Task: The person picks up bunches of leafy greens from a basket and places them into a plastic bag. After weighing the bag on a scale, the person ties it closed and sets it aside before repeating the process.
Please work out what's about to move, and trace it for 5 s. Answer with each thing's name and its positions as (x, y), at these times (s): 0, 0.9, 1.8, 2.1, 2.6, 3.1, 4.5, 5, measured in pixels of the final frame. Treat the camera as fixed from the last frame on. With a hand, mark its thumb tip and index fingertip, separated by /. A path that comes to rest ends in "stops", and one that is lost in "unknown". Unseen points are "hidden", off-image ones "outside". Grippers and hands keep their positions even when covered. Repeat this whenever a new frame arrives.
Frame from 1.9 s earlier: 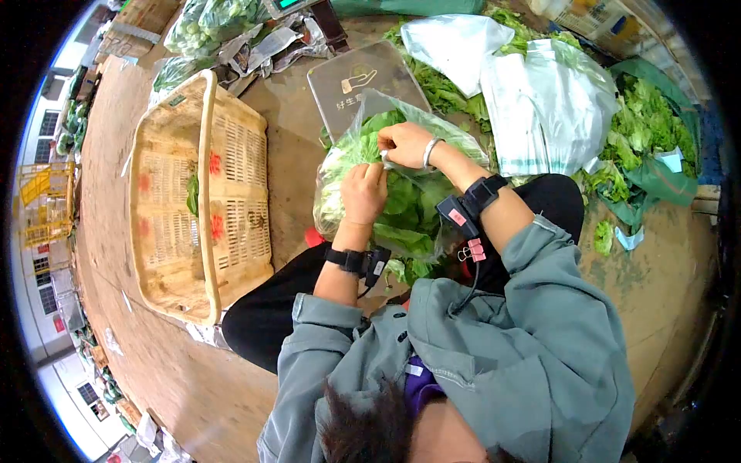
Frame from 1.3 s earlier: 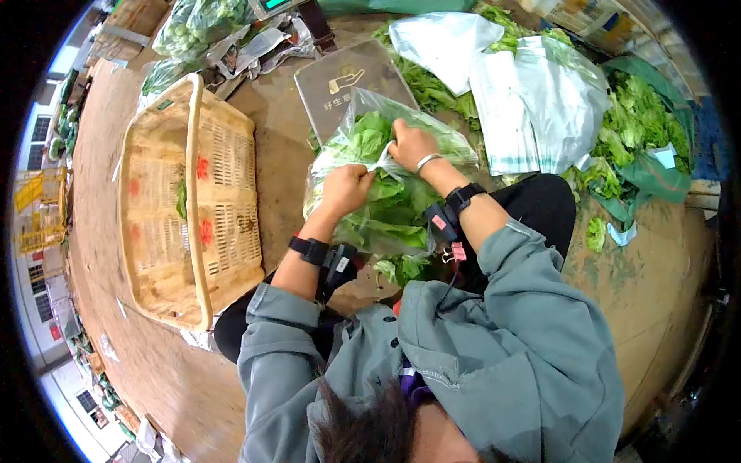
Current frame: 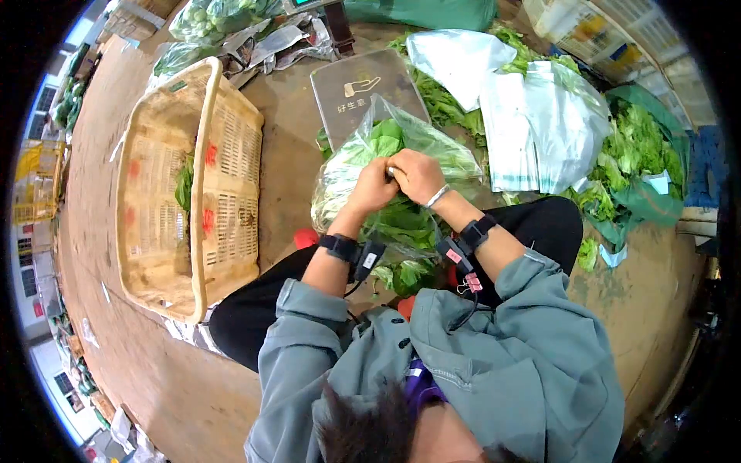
left hand: (392, 170)/(396, 164) (391, 175)/(389, 172) (389, 169)/(380, 165) (395, 166)/(382, 161) (394, 173)/(393, 164) (386, 170)/(378, 167) (355, 182)/(369, 176) (375, 192)/(385, 176)
right hand: (396, 164)/(395, 159) (397, 172)/(398, 167) (390, 168)/(394, 165) (394, 165)/(395, 162) (395, 169)/(394, 166) (390, 165)/(391, 159) (402, 189)/(408, 186) (398, 197)/(402, 198)

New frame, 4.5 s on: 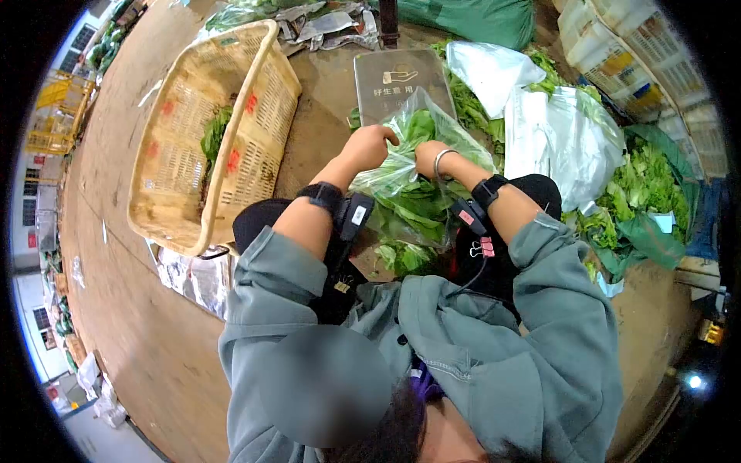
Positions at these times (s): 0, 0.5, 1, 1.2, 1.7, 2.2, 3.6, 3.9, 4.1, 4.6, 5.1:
clear plastic bag of leafy greens: (417, 171) (415, 171) (414, 142) (432, 94) outside outside (258, 10) (242, 1) stops
light blue label backing sheet: hidden hidden (264, 246) (264, 246) (264, 246) (264, 246) (264, 246) (264, 246) (264, 246) (302, 278) (210, 214)
left hand: (383, 144)/(396, 142) (398, 161)/(409, 150) (394, 77)/(394, 72) (278, 74)/(275, 80) outside (184, 7)/(193, 10) (155, 178)/(167, 183) (175, 278)/(184, 281) (263, 324)/(269, 332) (297, 286)/(296, 300) (227, 227)/(229, 233)
right hand: (422, 165)/(427, 164) (418, 168)/(421, 171) (428, 138)/(438, 149) (429, 16)/(447, 43) unknown

